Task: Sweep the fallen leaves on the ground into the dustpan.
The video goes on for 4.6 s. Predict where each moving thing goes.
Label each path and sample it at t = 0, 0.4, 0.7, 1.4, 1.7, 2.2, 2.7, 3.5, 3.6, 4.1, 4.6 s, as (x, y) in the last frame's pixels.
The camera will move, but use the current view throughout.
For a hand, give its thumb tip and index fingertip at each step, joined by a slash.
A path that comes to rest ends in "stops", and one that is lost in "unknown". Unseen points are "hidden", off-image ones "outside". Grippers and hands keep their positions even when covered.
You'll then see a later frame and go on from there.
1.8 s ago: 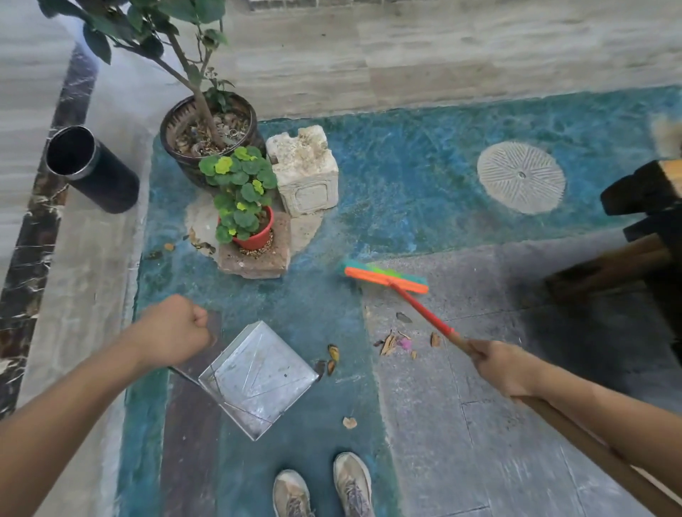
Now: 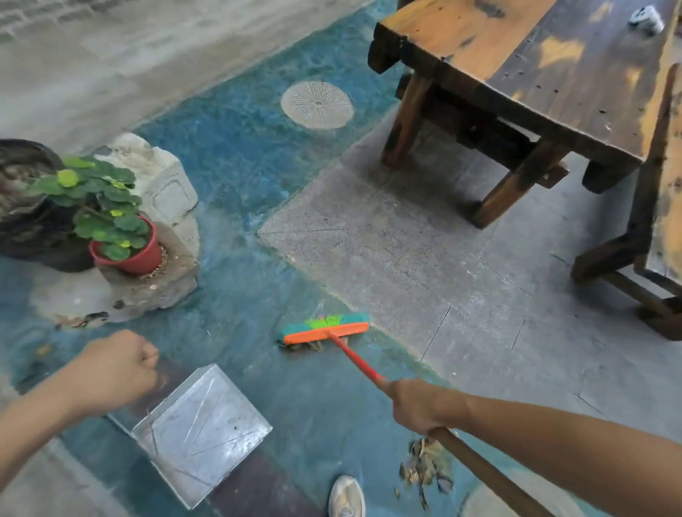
orange broom with wooden handle: (370, 372) (367, 395) (348, 427) outside outside outside outside (260, 507) outside outside outside
long-handled metal dustpan: (202, 434) (185, 437) (170, 445) (244, 476) (322, 463) outside outside outside outside (91, 478) outside
pile of dry leaves: (425, 467) (425, 467) (425, 467) (425, 467) (425, 467) (395, 511) outside (203, 445) (205, 442) (245, 443) (290, 432)
left hand: (147, 392)/(120, 383) (119, 403)/(70, 399) (132, 402)/(89, 400) (209, 407)/(189, 399) (267, 401)/(249, 384) (332, 406)/(324, 420) (241, 437)/(224, 427) (7, 387)/outside (6, 383)/outside (83, 399)/(48, 388) (141, 429)/(103, 417)
right hand: (408, 406)/(381, 388) (405, 424)/(398, 423) (368, 472)/(360, 438) outside outside outside outside outside outside outside outside

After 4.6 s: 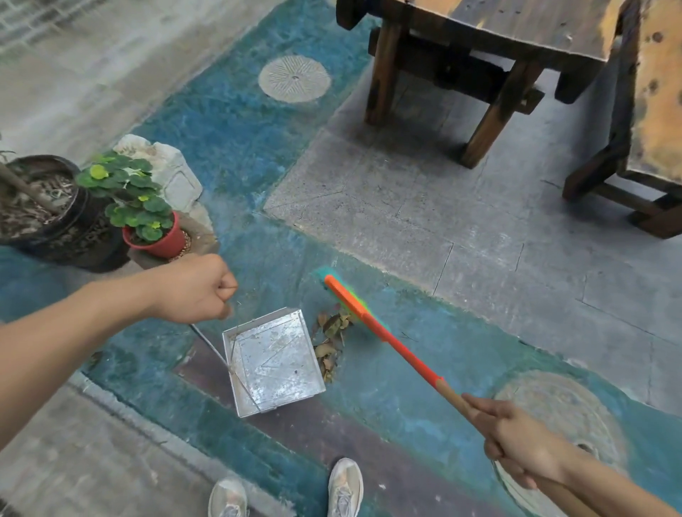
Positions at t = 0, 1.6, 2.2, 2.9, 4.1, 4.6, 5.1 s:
orange broom with wooden handle: (429, 375) (17, 419) outside (92, 362) (31, 337) (31, 329) (30, 322)
long-handled metal dustpan: (274, 361) outside outside outside outside outside outside
pile of dry leaves: (331, 340) (312, 350) stops
left hand: (228, 309)/(206, 289) outside outside outside outside unknown
right hand: (474, 408)/(457, 385) (65, 398)/(50, 396) (23, 352)/(12, 348) (124, 358)/(103, 345) (57, 348)/(66, 344) unknown

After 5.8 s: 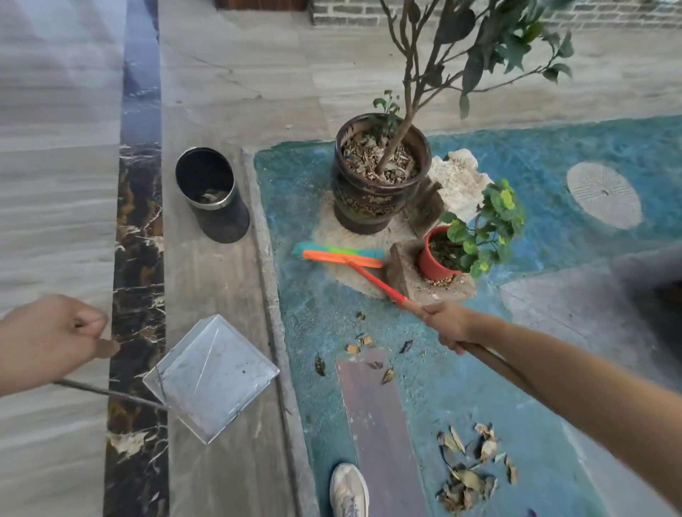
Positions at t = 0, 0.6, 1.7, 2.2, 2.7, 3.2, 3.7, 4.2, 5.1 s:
orange broom with wooden handle: (396, 296) (392, 308) (484, 465) (580, 515) (589, 458) outside outside outside outside
long-handled metal dustpan: (212, 377) (231, 366) (329, 449) (343, 422) (351, 404) (460, 503) (509, 515) outside outside
pile of dry leaves: (470, 470) (470, 470) (470, 470) (470, 470) (470, 470) (470, 470) (470, 470) (478, 493) (476, 491)
left hand: (104, 360)/(63, 346) (153, 341)/(115, 327) (250, 370)/(238, 342) unknown
right hand: (432, 322)/(420, 317) (427, 331)/(409, 318) outside/(505, 483) outside (632, 516)/(600, 473) outside outside outside outside

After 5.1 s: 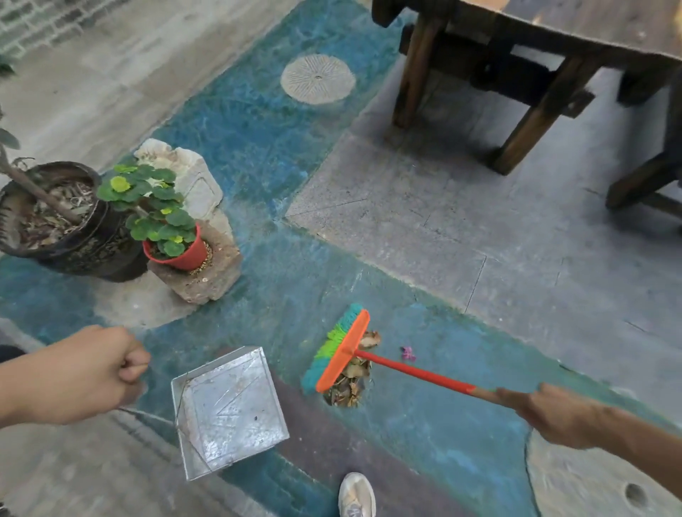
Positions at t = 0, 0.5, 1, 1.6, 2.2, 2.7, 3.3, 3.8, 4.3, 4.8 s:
orange broom with wooden handle: (462, 387) (430, 329) (383, 447) (401, 442) (383, 445) (385, 442) (354, 450) (295, 446) (321, 429) (284, 455)
long-handled metal dustpan: (229, 411) (289, 352) (270, 344) (248, 393) (248, 396) (248, 391) (250, 408) (250, 395) (238, 396) (240, 395)
pile of dry leaves: (351, 376) (354, 370) (354, 370) (354, 370) (354, 370) (354, 370) (354, 370) (347, 379) (306, 391) (303, 387)
left hand: (116, 395)/(108, 370) (207, 333)/(193, 310) (229, 328)/(218, 310) (231, 363)/(215, 344) (242, 352)/(212, 342) (207, 382)/(188, 364) (278, 375)/(246, 370) (288, 335)/(250, 342) (303, 349)/(268, 363) (285, 344)/(243, 348)
right hand: (519, 407)/(490, 383) (451, 369)/(446, 350) (383, 508)/(381, 507) (385, 490)/(390, 478) (353, 484)/(372, 468) (356, 489)/(379, 465) (338, 505)/(334, 504) (286, 508)/(278, 508) (319, 505)/(314, 487) outside

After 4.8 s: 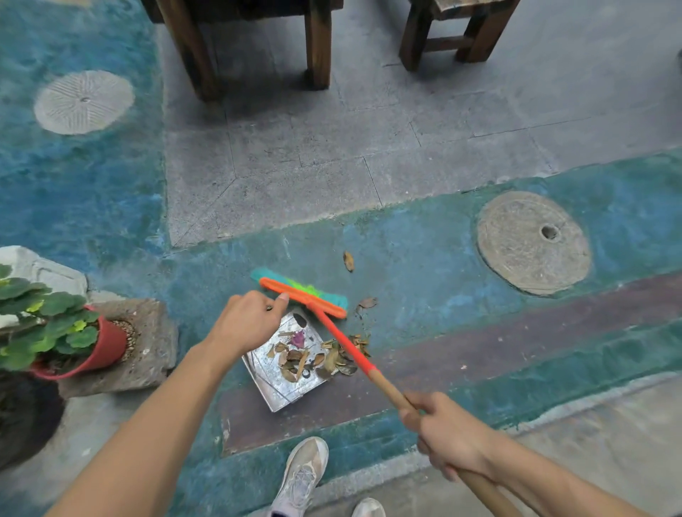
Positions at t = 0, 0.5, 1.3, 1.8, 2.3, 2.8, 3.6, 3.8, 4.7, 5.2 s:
orange broom with wooden handle: (364, 364) (377, 277) (409, 302) (345, 392) (361, 392) (312, 447) (308, 346) (285, 391) (292, 451) (296, 492)
long-handled metal dustpan: (288, 361) (289, 354) (287, 358) (278, 362) (251, 364) (252, 376) (229, 384) (227, 382) (215, 419) (202, 428)
pile of dry leaves: (318, 358) (321, 356) (319, 357) (304, 359) (295, 358) (280, 357) (262, 370) (263, 372) (254, 394) (250, 393)
left hand: (287, 292)/(256, 323) (287, 293)/(255, 319) (289, 289)/(257, 316) (295, 291)/(272, 326) (275, 302)/(247, 333) (281, 310)/(244, 335) (241, 312)/(221, 349) (242, 311)/(214, 348) (255, 356)/(207, 373) (220, 361)/(184, 404)
right hand: (407, 414)/(391, 415) (403, 307)/(405, 319) (444, 338)/(441, 346) (376, 452)/(359, 441) (374, 472)/(359, 458) outside (319, 391)/(315, 398) (301, 444)/(292, 448) unknown

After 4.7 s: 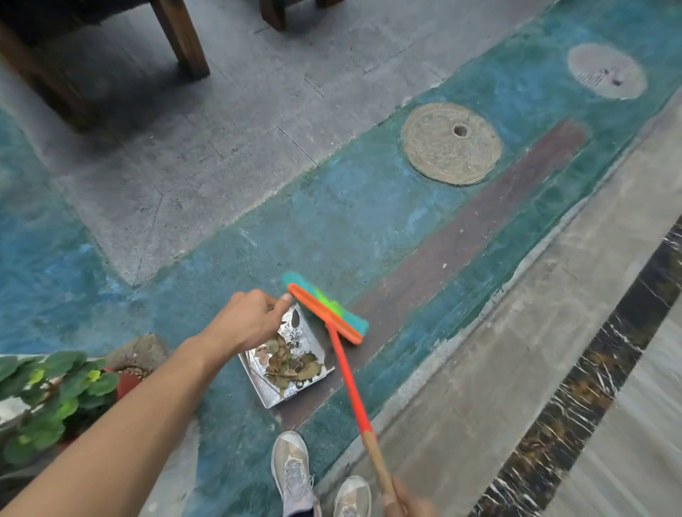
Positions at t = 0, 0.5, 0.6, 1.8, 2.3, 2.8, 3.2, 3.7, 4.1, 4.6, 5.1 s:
orange broom with wooden handle: (359, 351) (379, 373) (368, 360) hidden hidden hidden outside hidden hidden (197, 9) (195, 195)
long-handled metal dustpan: (286, 356) (280, 366) (278, 370) hidden hidden hidden outside hidden hidden (262, 171) (270, 286)
pile of dry leaves: (289, 366) (279, 374) (278, 376) hidden hidden hidden outside hidden hidden (285, 182) (278, 287)
left hand: (292, 293)/(259, 324) (265, 311)/(254, 354) (262, 313)/(255, 358) unknown

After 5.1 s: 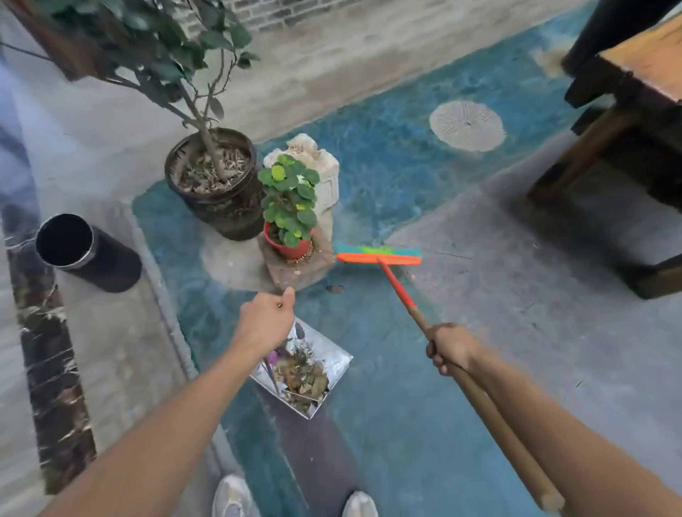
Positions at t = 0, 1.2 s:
orange broom with wooden handle: (408, 302) (388, 351)
long-handled metal dustpan: (303, 368) (264, 360)
pile of dry leaves: (300, 375) (264, 366)
left hand: (290, 285)/(278, 326) (203, 296)/(177, 326)
right hand: (431, 333)/(427, 343) (423, 378)/(407, 349)

